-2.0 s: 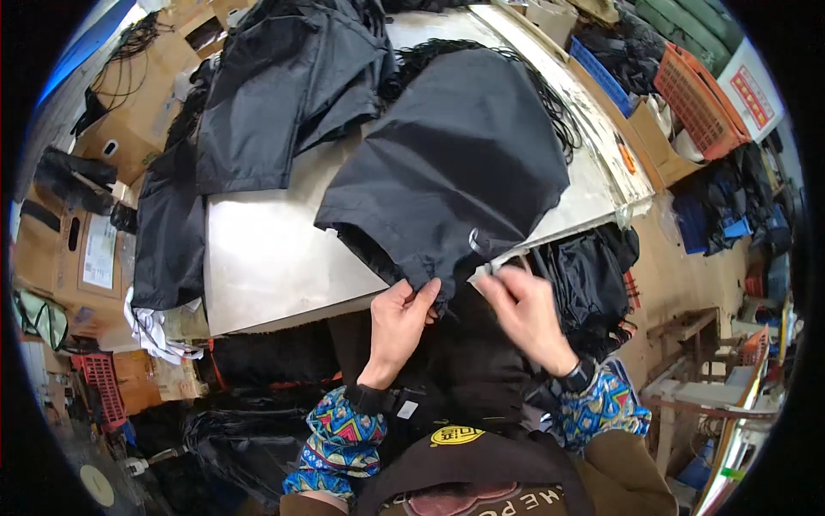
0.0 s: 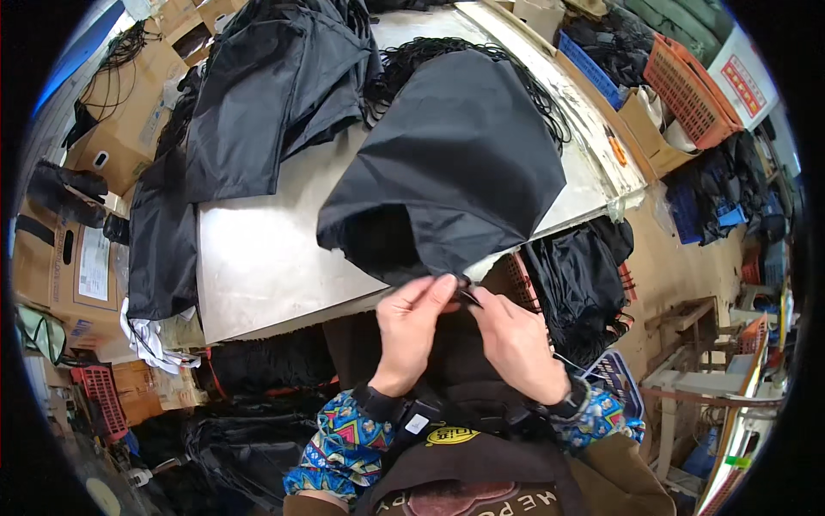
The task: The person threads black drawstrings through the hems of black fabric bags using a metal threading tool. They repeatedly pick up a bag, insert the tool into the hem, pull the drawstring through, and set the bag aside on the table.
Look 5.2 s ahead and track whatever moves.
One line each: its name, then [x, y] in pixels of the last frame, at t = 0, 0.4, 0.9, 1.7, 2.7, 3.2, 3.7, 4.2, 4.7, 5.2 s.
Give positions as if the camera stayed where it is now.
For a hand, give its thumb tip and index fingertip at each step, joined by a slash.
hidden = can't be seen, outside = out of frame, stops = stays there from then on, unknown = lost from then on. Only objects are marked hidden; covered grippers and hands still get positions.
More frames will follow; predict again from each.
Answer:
black fabric bag: [449, 168] [432, 185] [441, 192] [522, 176] [375, 203] [428, 221] [432, 206] [391, 202] [379, 212] [372, 220]
metal wire threading tool: [474, 297] [484, 320] [494, 324] [610, 99] [525, 236] [501, 267] [494, 258] [428, 244] [489, 178] [503, 166]
black drawstring: [470, 297] [483, 327] [511, 289] [607, 118] hidden hidden [325, 279] [520, 217] [492, 247] hidden
left hand: [448, 280]/[458, 279] [410, 277]/[421, 294] [429, 283]/[438, 311] [457, 289]/[451, 289] [252, 222]/[258, 219] [320, 261]/[314, 238] [315, 135]/[321, 93] [341, 131]/[345, 136] [325, 164]/[330, 155] [319, 159]/[320, 153]
right hand: [481, 319]/[480, 298] [505, 337]/[497, 320] [500, 326]/[496, 326] [591, 153]/[563, 138] [772, 268]/[772, 256] [474, 262]/[464, 250] [464, 257]/[454, 244] [407, 253]/[398, 240] [470, 165]/[468, 176] [485, 160]/[488, 165]

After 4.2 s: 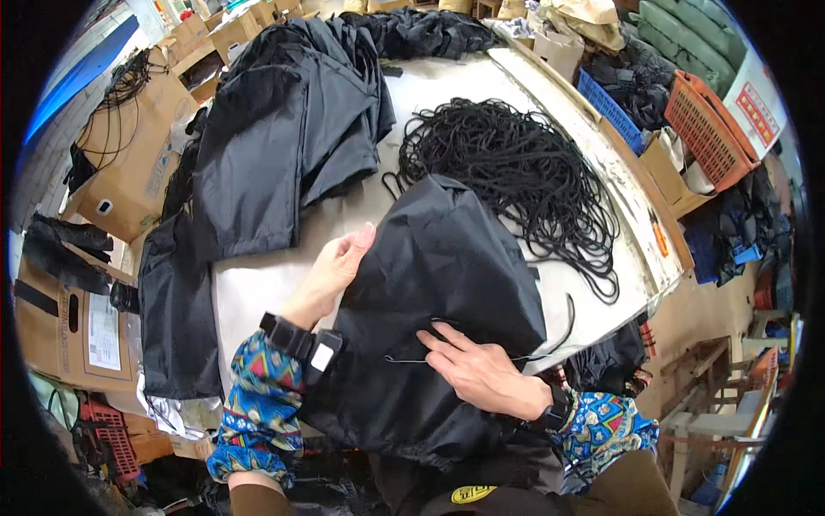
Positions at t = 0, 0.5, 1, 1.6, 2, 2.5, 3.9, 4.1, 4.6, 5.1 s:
black fabric bag: [432, 316] [421, 332] [413, 337] [418, 345] [408, 337] [411, 311] [379, 271] [371, 266] [380, 280] [339, 277]
metal wire threading tool: [470, 360] [536, 290] [551, 275] [572, 273] [555, 281] [550, 308] [454, 367] [498, 315] [519, 304] [481, 295]
black drawstring: [565, 329] [538, 370] hidden hidden hidden hidden [341, 425] [310, 422] [288, 407] [262, 397]
left hand: [372, 230]/[374, 229] [360, 283]/[364, 268] [352, 276]/[350, 261] [358, 286]/[366, 244] [311, 242]/[298, 227] [363, 263]/[352, 226] [338, 389]/[335, 364] [306, 379]/[316, 366] [254, 415]/[270, 413] [217, 369]/[232, 369]
right hand: [449, 369]/[440, 356] [519, 279]/[513, 284] [534, 269]/[536, 273] [559, 262]/[560, 270] [535, 273]/[542, 276] [558, 333]/[538, 327] [461, 364]/[453, 352] [504, 318]/[493, 305] [513, 309]/[504, 288] [470, 297]/[456, 273]

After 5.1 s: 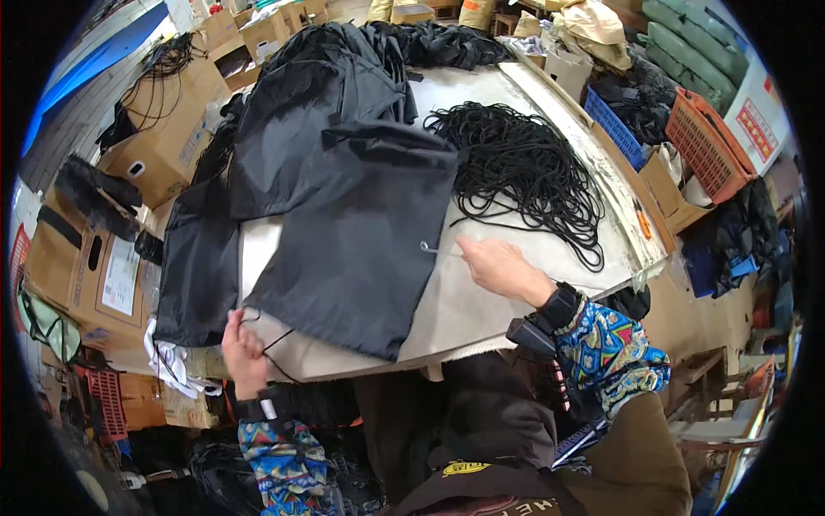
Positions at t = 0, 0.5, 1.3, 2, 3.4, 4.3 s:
black fabric bag: [361, 239] [335, 259] [341, 243] [344, 258] stops
metal wire threading tool: [483, 261] [476, 244] [493, 389] [513, 343] [479, 357] [496, 396]
black drawstring: [273, 346] [237, 327] [245, 313] [258, 346] stops
black drawstring: hidden [439, 216] [487, 302] [466, 320] [443, 336] [457, 324]
left hand: [236, 312]/[250, 315] [260, 326]/[253, 338] [268, 314]/[260, 321] [458, 367]/[469, 378] [406, 405]/[416, 396] [427, 392]/[432, 382]
right hand: [473, 260]/[463, 240] [452, 243]/[449, 230] [484, 384]/[485, 380] [481, 363]/[463, 349] [493, 364]/[474, 364] [480, 400]/[470, 388]

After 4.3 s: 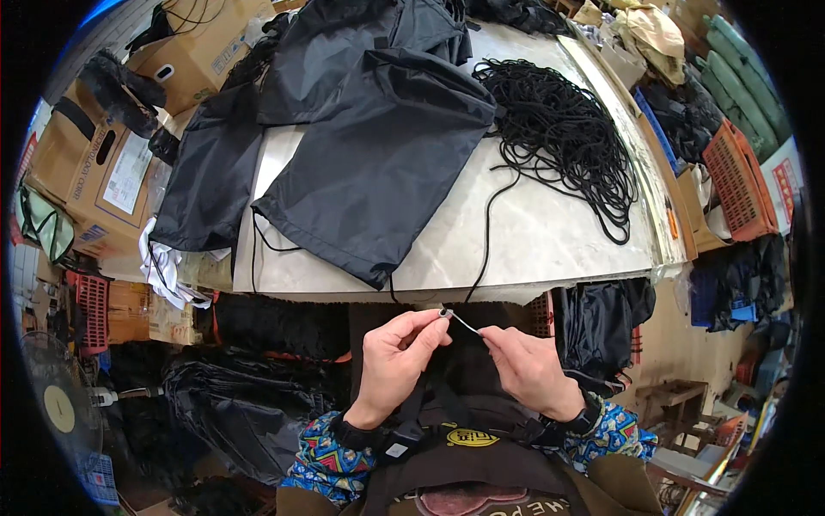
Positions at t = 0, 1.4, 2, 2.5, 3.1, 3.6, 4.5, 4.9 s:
black fabric bag: [378, 168] [400, 171] [400, 180] [394, 182] [400, 183] [454, 171] [521, 155] [413, 132]
metal wire threading tool: [509, 346] [480, 292] [467, 291] [538, 334] [496, 288] [490, 277] [746, 244] [631, 244]
black drawstring: [263, 243] [283, 279] [296, 293] [292, 292] [294, 298] [311, 228] [478, 102] hidden
black drawstring: [485, 258] [542, 255] [542, 255] [542, 259] [555, 244] [544, 240] [642, 262] [542, 275]
left hand: [440, 325]/[446, 315] [417, 265]/[419, 283] [409, 270]/[417, 278] [432, 276]/[435, 284] [446, 261]/[455, 277] [471, 265]/[483, 291] [466, 273]/[459, 266] [334, 250]/[340, 237]
right hand: [491, 348]/[485, 331] [458, 301]/[468, 278] [461, 295]/[462, 280] [477, 322]/[472, 295] [531, 308]/[512, 282] [509, 291]/[500, 277] [732, 256]/[720, 238] [753, 322]/[754, 309]

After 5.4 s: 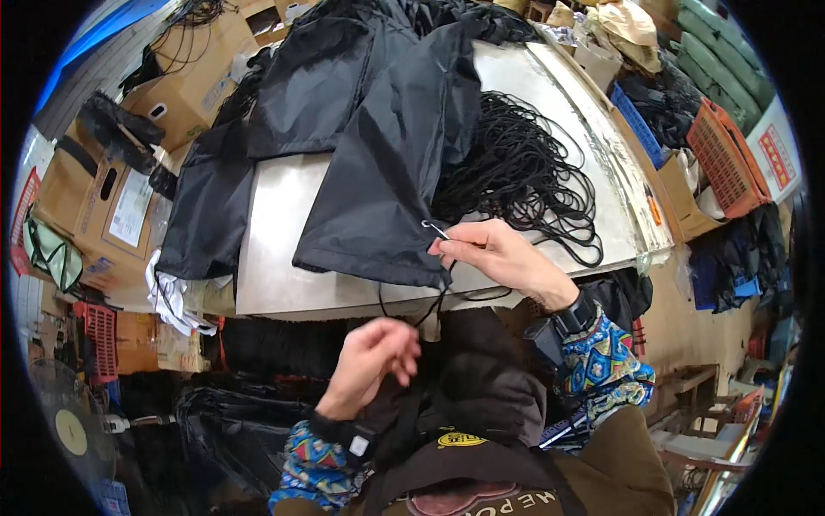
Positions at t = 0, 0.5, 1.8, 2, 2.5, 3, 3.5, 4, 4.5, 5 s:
black fabric bag: [393, 168] [354, 187] [325, 200] [300, 183] [425, 187] [491, 183] [477, 335] [399, 359] [315, 407] [219, 376]
metal wire threading tool: [464, 252] [440, 257] [491, 299] [476, 301] [334, 196] [359, 99] [705, 126] [688, 167] hidden hidden
black drawstring: [432, 307] [430, 324] [486, 299] [459, 296] [331, 190] [368, 115] [639, 143] [622, 194] [306, 338] hidden
pile of black drawstrings: [516, 168] [516, 168] [516, 168] [516, 168] [516, 168] [516, 168] [516, 168] [516, 168] [469, 173] [481, 155]
left hand: [407, 342]/[415, 338] [397, 293]/[406, 298] [437, 280]/[439, 297] [353, 250]/[366, 272] [460, 282]/[462, 309] [445, 283]/[436, 296] [360, 304]/[350, 305] [384, 272]/[375, 255] [194, 414]/[186, 401] [126, 384]/[117, 371]
right hand: [449, 248]/[439, 255] [432, 256]/[417, 266] [504, 312]/[496, 293] [524, 320]/[517, 300] [495, 309]/[495, 306] [495, 272]/[495, 257] [701, 123]/[689, 117] [689, 162]/[679, 141] [462, 251]/[436, 241] [497, 209]/[490, 199]

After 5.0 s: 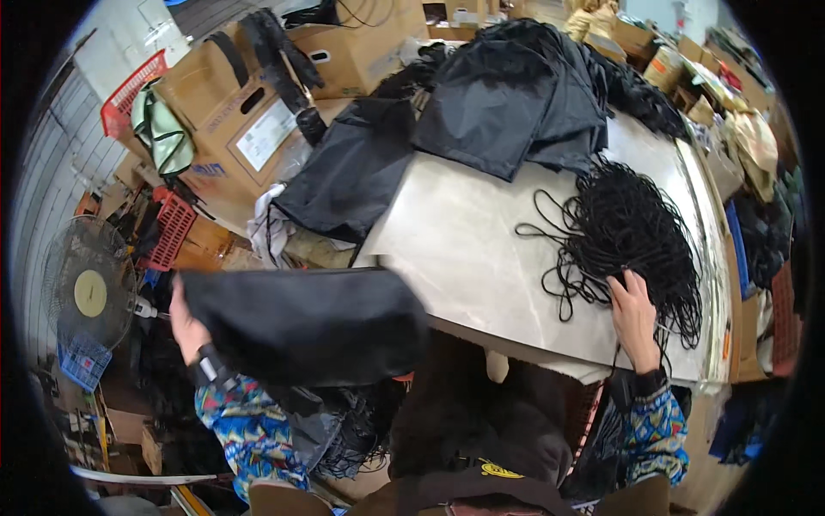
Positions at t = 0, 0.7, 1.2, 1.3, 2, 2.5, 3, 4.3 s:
black fabric bag: [307, 325] [356, 164] [363, 164] [361, 164] [381, 154] [387, 165] stops
metal wire threading tool: hidden [622, 319] [583, 330] [584, 331] [615, 325] [745, 376] [694, 411] [690, 350]
pile of black drawstrings: [628, 239] [636, 247] [636, 247] [636, 247] [636, 247] [657, 256] [703, 168] [657, 219]
black drawstring: hidden hidden hidden hidden hidden [733, 336] [640, 323] [637, 343]
left hand: [199, 286]/[193, 269] [274, 189]/[259, 197] [392, 168]/[391, 163] [405, 146]/[402, 141] [416, 169]/[415, 155] [614, 253]/[632, 226] [706, 107]/[709, 87] [575, 350]/[576, 363]
right hand: [621, 292]/[620, 280] [627, 326]/[625, 310] [594, 336]/[591, 320] [598, 335]/[597, 324] [611, 336]/[606, 311] [748, 360]/[756, 335] [690, 404]/[693, 394] [685, 332]/[684, 335]

